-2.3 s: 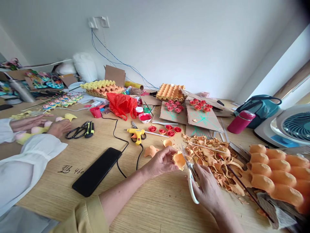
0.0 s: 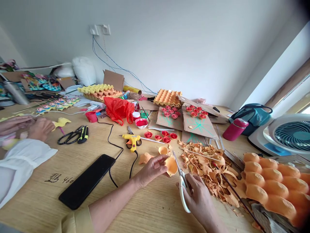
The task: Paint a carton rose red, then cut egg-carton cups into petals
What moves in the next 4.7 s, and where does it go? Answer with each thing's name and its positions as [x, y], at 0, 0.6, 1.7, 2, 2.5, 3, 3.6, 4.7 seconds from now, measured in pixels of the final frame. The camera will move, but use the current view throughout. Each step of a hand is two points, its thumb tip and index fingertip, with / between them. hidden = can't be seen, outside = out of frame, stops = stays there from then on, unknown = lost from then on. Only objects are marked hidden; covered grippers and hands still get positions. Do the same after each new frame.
left hand: [169, 168]/[172, 160] [165, 159]/[168, 157] [168, 162]/[171, 164] [169, 162]/[171, 163] [169, 162]/[170, 163] [166, 160]/[169, 162] [169, 164]/[170, 167] [174, 181]/[174, 164]

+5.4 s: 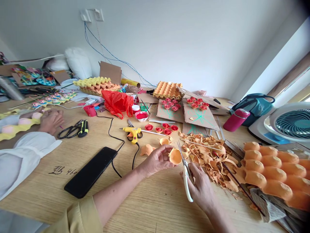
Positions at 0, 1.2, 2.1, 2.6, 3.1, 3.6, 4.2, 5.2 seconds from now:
orange egg-carton cup: [175, 157] [174, 154] [173, 156] [172, 155] [171, 153] [172, 158] [169, 155] [172, 157]
left hand: [175, 167]/[175, 149] [172, 159]/[174, 148] [171, 155]/[175, 153] [167, 153]/[172, 150] [166, 150]/[170, 148] [169, 153]/[172, 153] [165, 148]/[170, 149] [172, 161]/[172, 151]

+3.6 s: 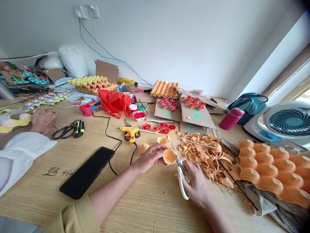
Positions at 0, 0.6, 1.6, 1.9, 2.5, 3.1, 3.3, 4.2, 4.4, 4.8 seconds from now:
left hand: [166, 152]/[169, 151] [163, 147]/[167, 148] [170, 159]/[170, 150] [167, 152]/[168, 148] [169, 156]/[170, 151] [166, 151]/[170, 148] [166, 153]/[170, 147] [170, 163]/[171, 150] stops
right hand: [177, 173]/[182, 176] [177, 173]/[185, 180] [179, 172]/[186, 178] [178, 172]/[187, 179] [179, 173]/[185, 178] [179, 169]/[186, 178] [180, 168]/[188, 176] [179, 172]/[183, 175] stops

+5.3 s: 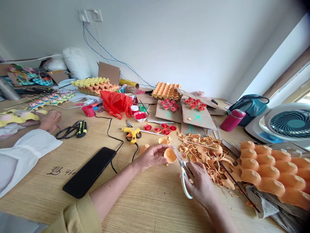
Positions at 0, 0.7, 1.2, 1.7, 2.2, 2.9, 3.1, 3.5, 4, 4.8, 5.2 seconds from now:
left hand: [168, 161]/[172, 150] [167, 160]/[171, 151] [167, 159]/[170, 147] [167, 162]/[170, 151] [165, 151]/[168, 147] [166, 152]/[169, 150] [164, 148]/[168, 148] [167, 156]/[168, 151] [168, 158]/[169, 153] [168, 156]/[170, 154] [166, 154]/[168, 154]

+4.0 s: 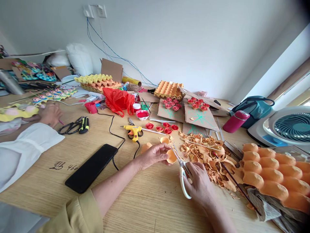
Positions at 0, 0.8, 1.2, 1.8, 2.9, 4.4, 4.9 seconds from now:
left hand: [170, 157]/[171, 152] [171, 155]/[172, 154] [168, 153]/[170, 153] [169, 156]/[171, 151] [170, 157]/[172, 151] [167, 152]/[171, 151] [167, 150]/[172, 149]

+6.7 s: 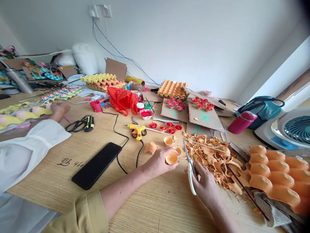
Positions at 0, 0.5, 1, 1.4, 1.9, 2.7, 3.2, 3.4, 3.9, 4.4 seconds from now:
orange egg-carton cup: [171, 158] [172, 155] [173, 154] [174, 154] [175, 153] [176, 159] [175, 159] [175, 159] [175, 156] [175, 153]
white-handled scissors: [189, 165] [189, 165] [190, 165] [192, 165] [193, 165] [188, 168] [188, 170] [188, 170] [193, 164] [196, 163]
left hand: [179, 164]/[178, 156] [180, 166]/[179, 150] [179, 161]/[180, 149] [180, 166]/[180, 147] [180, 164]/[179, 150] [178, 169]/[183, 159] [177, 169]/[183, 159] [175, 169]/[182, 160] [176, 167]/[181, 154] [179, 164]/[177, 148]

